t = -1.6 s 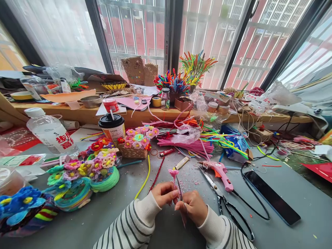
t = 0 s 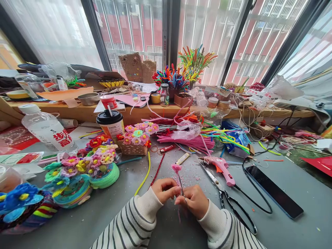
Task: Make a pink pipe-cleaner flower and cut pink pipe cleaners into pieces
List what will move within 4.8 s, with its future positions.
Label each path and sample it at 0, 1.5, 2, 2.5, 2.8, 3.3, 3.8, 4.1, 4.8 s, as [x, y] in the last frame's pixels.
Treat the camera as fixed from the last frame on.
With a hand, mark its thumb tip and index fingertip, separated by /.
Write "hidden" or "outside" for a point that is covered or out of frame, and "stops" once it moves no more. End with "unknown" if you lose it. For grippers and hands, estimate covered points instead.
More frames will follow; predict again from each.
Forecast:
pink pipe-cleaner flower: [176, 168] [106, 109] [121, 121] [126, 122] [126, 125] [127, 126] hidden hidden hidden
left hand: [181, 189]/[176, 195] [115, 119]/[109, 117] [124, 128]/[118, 127] [125, 129]/[120, 127] [125, 132]/[121, 131] [123, 133]/[128, 122] [130, 129]/[137, 123] [136, 125]/[136, 119] [147, 125]/[147, 123]
right hand: [177, 198]/[184, 216] [175, 193]/[178, 212] stops

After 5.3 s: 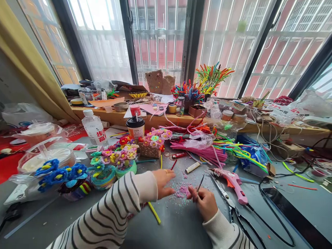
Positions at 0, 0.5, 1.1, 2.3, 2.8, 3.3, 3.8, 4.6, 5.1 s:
small silver scissors: [199, 187] [213, 183] [216, 182] [208, 186] [199, 187] [192, 191] [189, 216] hidden hidden
yellow pipe cleaner: [154, 212] [154, 212] [153, 189] [158, 171] [143, 179] [143, 179] [143, 179] [161, 169] hidden
dark red pipe cleaner: [174, 165] [174, 165] [174, 165] [157, 164] [136, 186] [136, 186] [136, 186] [160, 163] hidden
left hand: [174, 192]/[177, 177] [191, 216]/[182, 186] [149, 188]/[157, 175] [145, 178]/[147, 177] [178, 195]/[182, 191] [195, 195]/[195, 196] [192, 224]/[189, 225] [153, 174]/[153, 173] [181, 161]/[182, 153]
right hand: [190, 188]/[188, 200] [211, 174]/[207, 183] [209, 175]/[207, 186] [201, 178]/[197, 196] [190, 189]/[189, 205] [189, 198]/[185, 209] unknown

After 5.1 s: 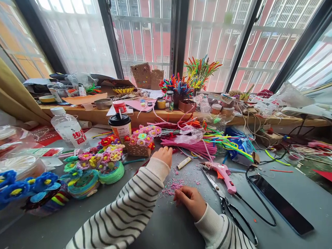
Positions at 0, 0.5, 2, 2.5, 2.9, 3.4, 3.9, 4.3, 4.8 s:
left hand: [171, 158]/[172, 150] [165, 144]/[163, 140] [186, 147]/[186, 149] [180, 146]/[181, 138] [181, 141]/[182, 141] [181, 143]/[181, 141] [178, 141]/[179, 142] [174, 146]/[173, 143] [159, 140]/[161, 141]

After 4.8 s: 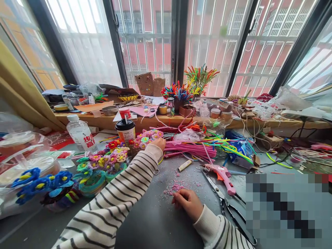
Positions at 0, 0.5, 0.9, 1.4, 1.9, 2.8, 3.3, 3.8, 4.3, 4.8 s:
pink pipe cleaner: hidden [173, 138] [209, 175] [206, 173] [197, 176] [192, 169] [193, 170] [193, 171] [190, 163] [251, 194]
pink pipe cleaner: hidden [173, 143] [198, 167] [199, 170] [191, 178] [187, 172] [191, 169] [188, 172] [184, 164] [173, 147]
curved yellow pipe cleaner: hidden [190, 146] [195, 154] stops
left hand: [161, 143]/[163, 144] [152, 149]/[154, 152] [178, 178]/[179, 176] [175, 180]/[174, 180] [170, 177]/[162, 184] [156, 164]/[151, 175] [163, 170]/[152, 178] [163, 169]/[156, 178] [157, 165]/[158, 164] [151, 157]/[152, 160]
right hand: [173, 193]/[172, 205] [176, 189]/[173, 201] [196, 178]/[190, 168] [205, 174]/[197, 166] [203, 171]/[198, 174] [218, 164]/[207, 166] [216, 165]/[211, 165] [221, 163]/[217, 170] [217, 165]/[217, 163] [230, 163]/[226, 166]

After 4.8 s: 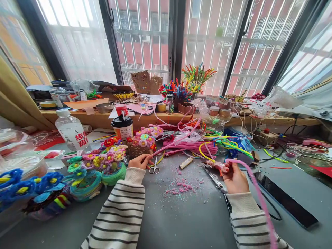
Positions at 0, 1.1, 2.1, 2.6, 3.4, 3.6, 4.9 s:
pink pipe cleaner: [257, 188] [199, 161] [195, 151] [179, 177] [178, 225] [178, 224] [179, 174]
pink pipe cleaner: [175, 142] [170, 155] stops
left hand: [152, 155]/[152, 158] [177, 180]/[176, 161] [161, 160]/[159, 164] [157, 157]/[155, 156] [176, 177]/[178, 169] [177, 176]/[178, 173] [170, 167]/[166, 171]
right hand: [233, 158]/[230, 161] [210, 164]/[212, 160] [225, 159]/[225, 156] [211, 165]/[205, 165] [183, 179]/[177, 172] [182, 179]/[179, 176] [187, 181]/[186, 186]

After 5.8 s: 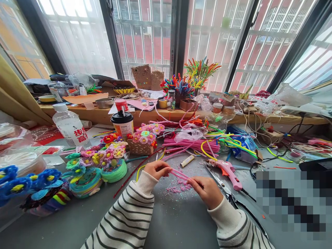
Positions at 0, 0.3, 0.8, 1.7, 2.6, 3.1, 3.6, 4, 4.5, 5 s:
pink pipe cleaner: [180, 175] [181, 173] [181, 172] [185, 165] [190, 171] [188, 174] [186, 175] [189, 174] stops
left hand: [172, 169]/[170, 170] [171, 166]/[168, 168] [170, 164]/[167, 167] [168, 162]/[165, 166] [175, 172]/[172, 174] [174, 169]/[179, 173] [180, 177]/[184, 182] [178, 179]/[180, 180] [177, 176]/[178, 181] [176, 175]/[181, 176]
right hand: [190, 181]/[186, 187] [190, 181]/[187, 177] [192, 179]/[191, 182] unknown

